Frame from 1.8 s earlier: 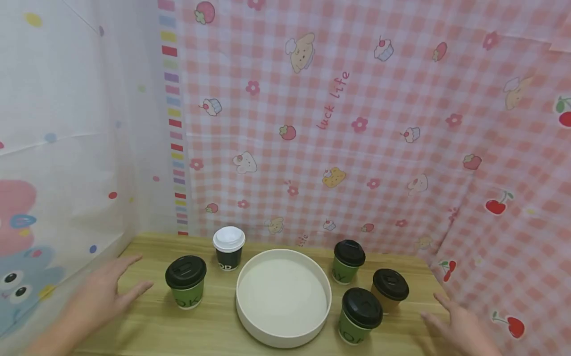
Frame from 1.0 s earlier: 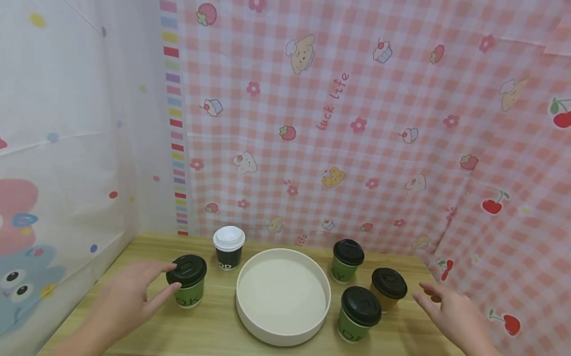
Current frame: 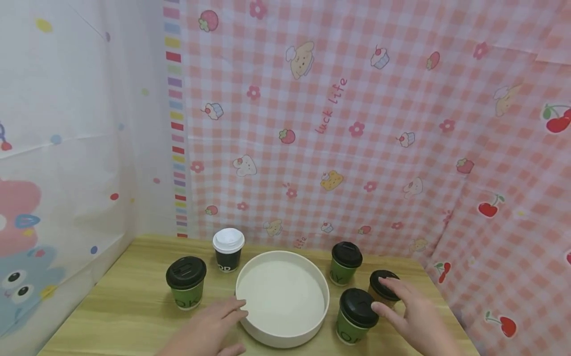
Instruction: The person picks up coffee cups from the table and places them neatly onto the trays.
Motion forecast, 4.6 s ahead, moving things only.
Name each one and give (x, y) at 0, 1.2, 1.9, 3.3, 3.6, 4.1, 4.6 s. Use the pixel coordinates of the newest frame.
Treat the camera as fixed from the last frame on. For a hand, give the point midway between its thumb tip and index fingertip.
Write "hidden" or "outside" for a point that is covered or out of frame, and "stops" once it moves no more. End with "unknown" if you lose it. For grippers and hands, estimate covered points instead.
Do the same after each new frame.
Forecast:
green paper cup with black lid: (356, 316) (356, 316) (356, 316) (321, 285) (308, 295) (304, 301) (306, 301)
left hand: (248, 321) (252, 326) (254, 328) (260, 335) stops
right hand: (369, 286) (348, 305) (345, 304) (315, 272) (302, 283) (298, 288) (298, 289)

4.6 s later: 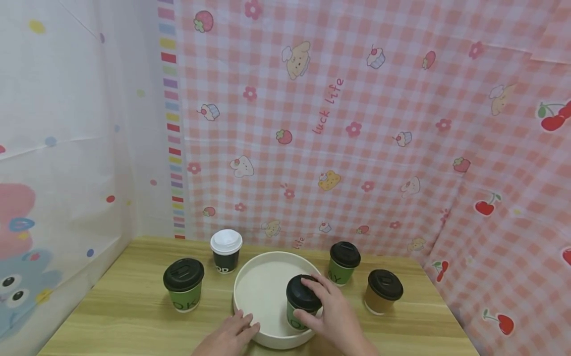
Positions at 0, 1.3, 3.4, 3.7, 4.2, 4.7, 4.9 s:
green paper cup with black lid: (303, 303) (312, 280) stops
brown paper cup with black lid: (383, 292) (383, 292) (382, 293) (382, 293) (361, 296) (319, 301) (312, 298)
left hand: (260, 338) (268, 340) (308, 337) (273, 339) stops
right hand: (296, 290) (375, 276) (371, 279) (372, 279) (356, 286) (316, 291) (308, 290)

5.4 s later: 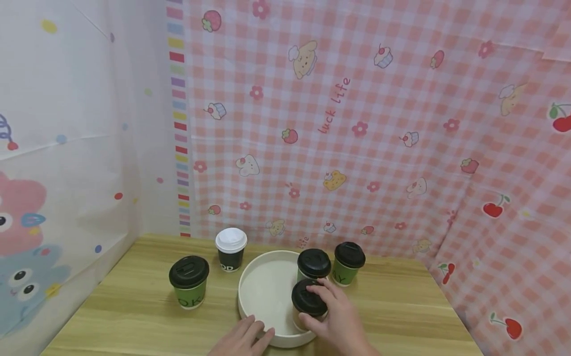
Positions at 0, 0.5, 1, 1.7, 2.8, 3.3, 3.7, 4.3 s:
brown paper cup with black lid: (309, 305) (311, 305) (311, 307) (325, 291) stops
left hand: (274, 340) (274, 341) (275, 341) (277, 340) (297, 348) (307, 350) (313, 348) (320, 348)
right hand: (302, 296) (302, 297) (303, 296) (325, 295) (352, 253) (339, 249) (338, 250) (342, 253)

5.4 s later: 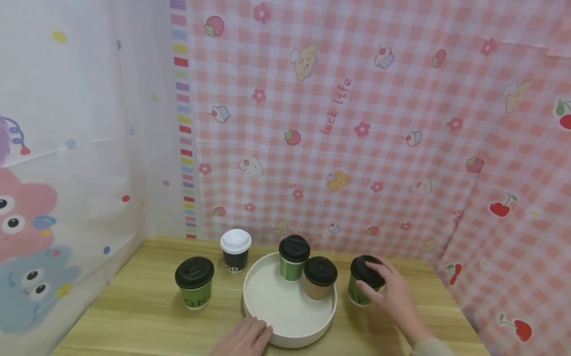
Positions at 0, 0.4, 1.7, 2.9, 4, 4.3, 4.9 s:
green paper cup with black lid: (365, 280) (351, 297) (310, 306) (312, 306) (318, 303) stops
left hand: (275, 339) (274, 339) (274, 339) (277, 341) (234, 287) (216, 268) (211, 267)
right hand: (357, 268) (346, 287) (305, 298) (318, 294) (328, 317) stops

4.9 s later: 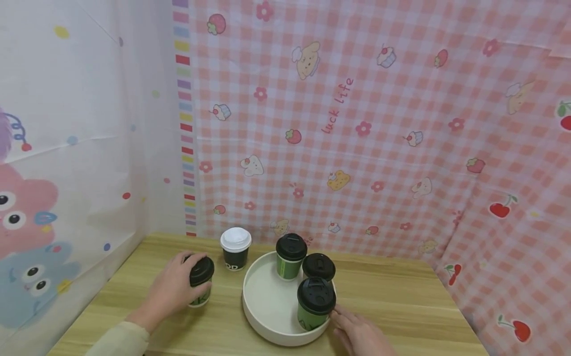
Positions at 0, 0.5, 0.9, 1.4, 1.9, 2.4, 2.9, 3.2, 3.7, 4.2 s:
green paper cup with black lid: (198, 281) (208, 278) (238, 275) (270, 289) (283, 303) (285, 304) (288, 307) (289, 308) (292, 309) (295, 308)
left hand: (211, 265) (218, 261) (247, 262) (278, 275) (291, 289) (291, 292) (296, 296) (296, 297) (298, 297) (273, 297)
right hand: (327, 316) (327, 315) (328, 315) (328, 313) (330, 308) (330, 303) (331, 298) (334, 297) (335, 295) (337, 293)

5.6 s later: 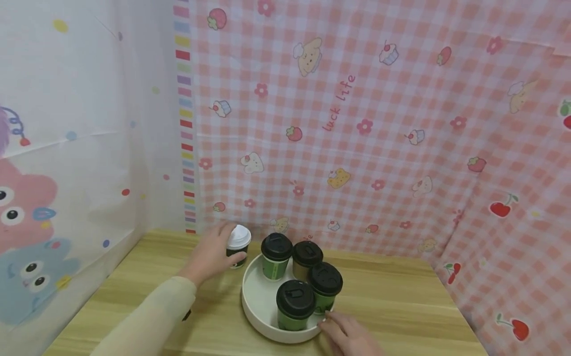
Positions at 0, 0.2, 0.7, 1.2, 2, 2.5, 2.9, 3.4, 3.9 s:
black paper cup with white lid: (237, 246) (237, 246) (239, 248) (237, 249) (217, 257) (250, 267) (261, 275) (263, 281) (264, 283)
left hand: (241, 236) (246, 233) (246, 233) (241, 235) (224, 246) (255, 256) (265, 262) (268, 268) (269, 271)

